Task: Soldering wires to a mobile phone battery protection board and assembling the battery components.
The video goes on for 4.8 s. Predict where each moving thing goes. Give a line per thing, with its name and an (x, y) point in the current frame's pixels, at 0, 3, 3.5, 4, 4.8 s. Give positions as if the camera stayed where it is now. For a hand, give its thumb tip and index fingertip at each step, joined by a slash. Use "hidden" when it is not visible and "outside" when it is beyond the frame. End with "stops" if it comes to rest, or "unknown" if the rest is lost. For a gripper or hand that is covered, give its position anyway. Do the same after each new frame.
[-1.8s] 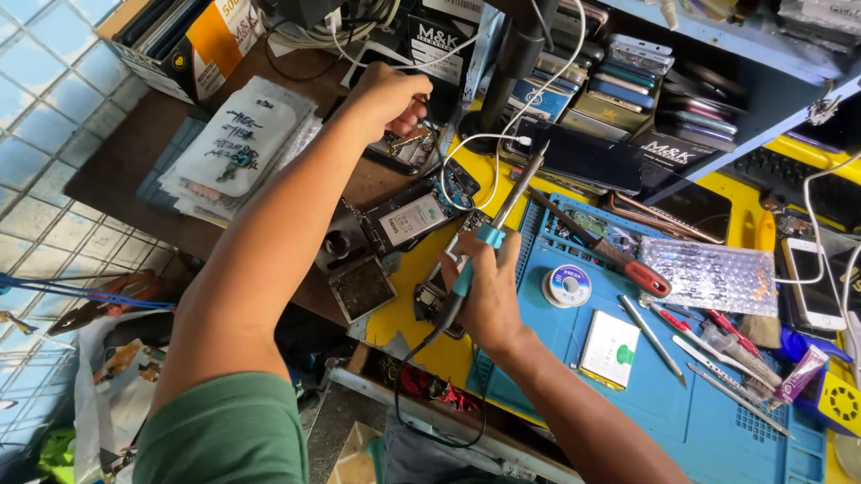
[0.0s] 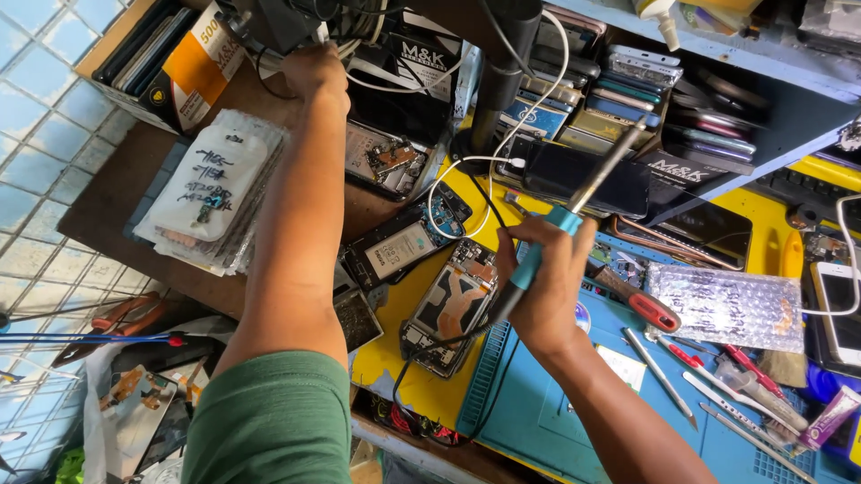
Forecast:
blue-handled soldering iron: (558, 226) hidden outside outside outside
left hand: (332, 52)/(325, 54) outside (229, 399)/(236, 405) (244, 400)/(280, 346) (609, 396)/(601, 406)
right hand: (505, 238)/(519, 230) outside outside outside outside

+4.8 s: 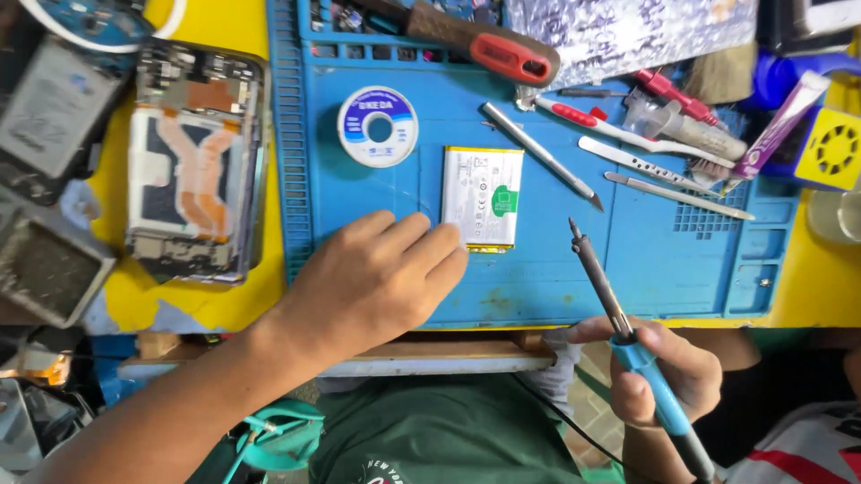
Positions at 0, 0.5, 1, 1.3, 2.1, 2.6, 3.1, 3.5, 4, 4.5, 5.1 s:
blue-handled soldering iron: (635, 355) (641, 356) (607, 357) (597, 347) (594, 349) (590, 345) (589, 340) (589, 336) (589, 341) (594, 349) (617, 331)
left hand: (452, 245)/(443, 264) (478, 241)/(472, 243) (483, 230)/(474, 241) (482, 230)/(470, 242) (481, 231)/(471, 244) (479, 229)/(471, 242) (480, 225)/(469, 239) (476, 222)/(468, 237) (479, 233)/(466, 242) (479, 234)/(465, 242) (437, 263)/(440, 251)
right hand: (624, 373)/(648, 323) (654, 346)/(602, 332) (623, 338)/(592, 343) (617, 332)/(594, 339) (610, 333)/(586, 337) (601, 340)/(586, 333) (595, 348)/(586, 324) (597, 352)/(594, 314) (606, 336)/(585, 326) (612, 330)/(589, 340) (642, 349)/(638, 315)

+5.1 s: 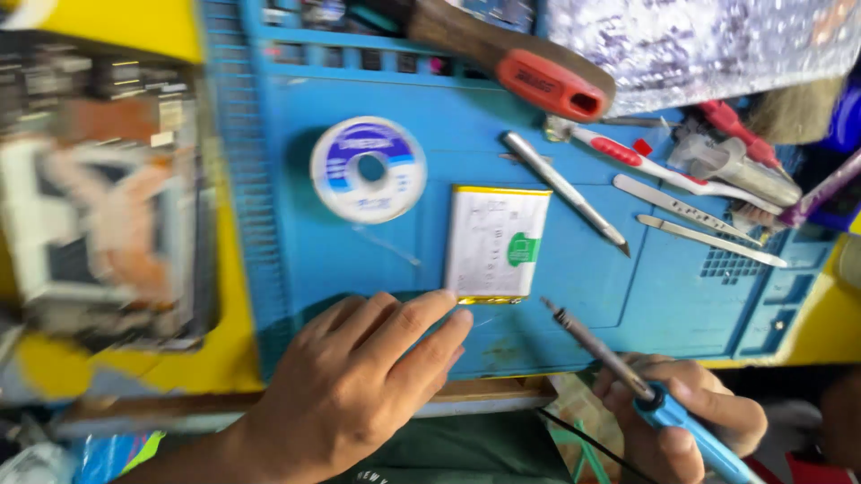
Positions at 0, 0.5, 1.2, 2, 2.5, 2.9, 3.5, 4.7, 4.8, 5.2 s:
blue-handled soldering iron: (648, 399) outside outside (685, 436) (664, 406) (603, 358) (639, 384) (629, 385) (624, 384) (617, 384)
spool of solder wire: (369, 169) (369, 169) (369, 169) (369, 169) (369, 169) (389, 158) (376, 157) (370, 165) stops
left hand: (454, 336)/(459, 323) outside (325, 462)/(352, 441) (420, 369)/(437, 375) (506, 344)/(494, 351) (531, 350)/(538, 339) (513, 305)/(497, 314) (507, 300)/(491, 317) stops
right hand: (676, 425)/(674, 386) outside/(324, 464) outside (698, 477)/(706, 419) (664, 473)/(664, 412) (563, 387)/(540, 342) (656, 419)/(658, 375) (637, 380)/(614, 389) (634, 378)/(609, 388) (624, 382)/(611, 389)

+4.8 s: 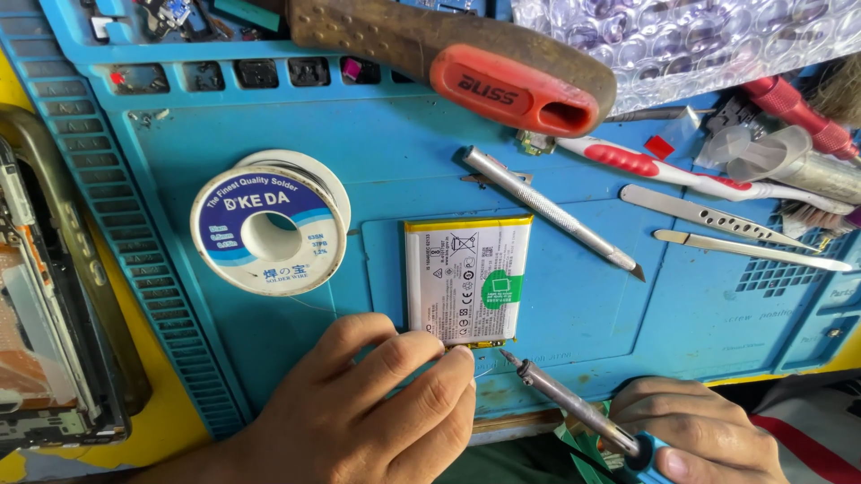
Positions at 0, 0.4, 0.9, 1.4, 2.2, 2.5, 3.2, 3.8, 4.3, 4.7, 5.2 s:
blue-handled soldering iron: (635, 449) (627, 449) (626, 450) (633, 449) (645, 433) (645, 430) (672, 449) outside outside outside outside
left hand: (474, 378)/(454, 398) (471, 378)/(455, 394) (468, 378)/(455, 394) (472, 382)/(459, 393) (468, 385)/(454, 402) (469, 383)/(452, 404) (461, 408)/(447, 408) outside outside outside outside
right hand: (648, 446)/(618, 449) (635, 452)/(619, 451) (636, 448)/(619, 448) (645, 446)/(629, 448) (692, 469)/(659, 405) (690, 467)/(658, 405) (723, 470)/(694, 424) outside outside outside outside

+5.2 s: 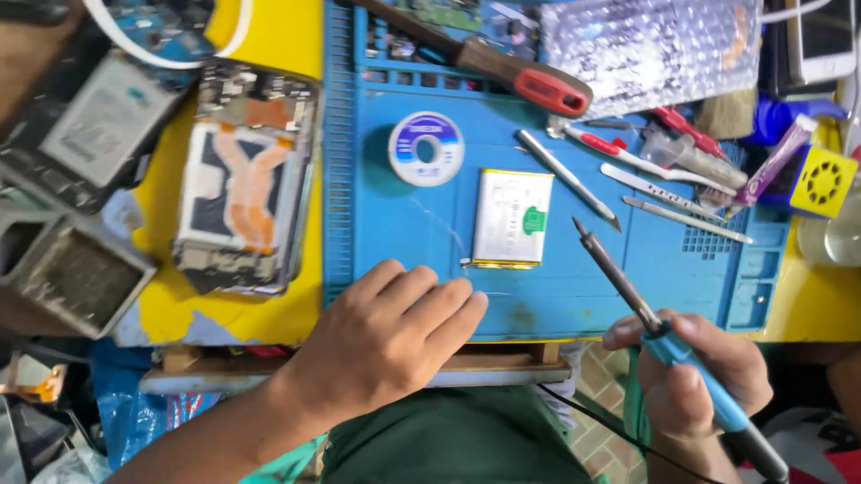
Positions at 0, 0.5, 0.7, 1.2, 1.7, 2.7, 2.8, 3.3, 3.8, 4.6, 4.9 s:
blue-handled soldering iron: (667, 346) (646, 337) (640, 331) (627, 339) (622, 346) (620, 346) (620, 346) (624, 341) (619, 352) (617, 352) (631, 345)
spool of solder wire: (426, 148) (426, 148) (420, 146) (422, 145) (417, 148) (414, 151) stops
left hand: (467, 307)/(471, 300) (499, 278)/(494, 274) (505, 272)/(496, 271) (520, 245)/(511, 250) (522, 243)/(507, 254) (525, 250)/(506, 254) (526, 251)/(506, 253) (526, 255)/(506, 254) (524, 254)/(506, 252) (521, 252)/(504, 254) (517, 267)/(521, 266)
right hand: (682, 366)/(680, 324) (668, 353)/(650, 327) (663, 347)/(643, 323) (629, 359)/(631, 325) (623, 338)/(619, 357) (622, 336)/(613, 356) (622, 336)/(615, 356) (625, 330)/(615, 353) (619, 345)/(611, 359) (617, 345)/(607, 357) (635, 337)/(615, 351)

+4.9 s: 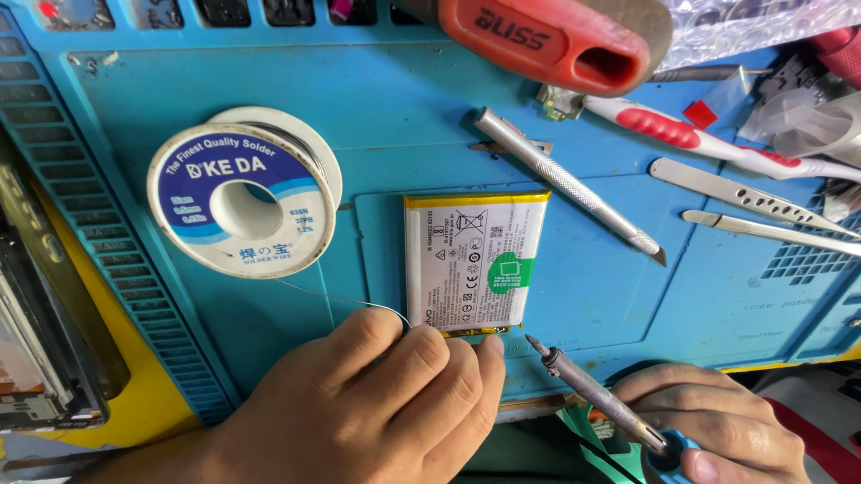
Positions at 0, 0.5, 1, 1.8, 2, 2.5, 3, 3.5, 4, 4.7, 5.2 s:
blue-handled soldering iron: (663, 448) (666, 447) (646, 447) (638, 446) (638, 445) (637, 446) (632, 448) (620, 449) (615, 449) stops
left hand: (490, 359)/(495, 358) (500, 360)/(493, 353) (463, 370)/(468, 366) (486, 341)/(471, 362) (490, 340)/(473, 361) (497, 334)/(473, 358) (496, 334)/(474, 356) (498, 338)/(472, 367) (493, 340)/(471, 370) (497, 338)/(473, 359) (493, 337)/(473, 360)
right hand: (674, 446)/(635, 440) (676, 446)/(636, 442) (651, 447)/(634, 443) (635, 448)/(617, 428) (636, 449)/(613, 425) (633, 451)/(614, 423) (631, 453)/(610, 423) (611, 447)/(602, 427) (602, 437)/(600, 427) stops

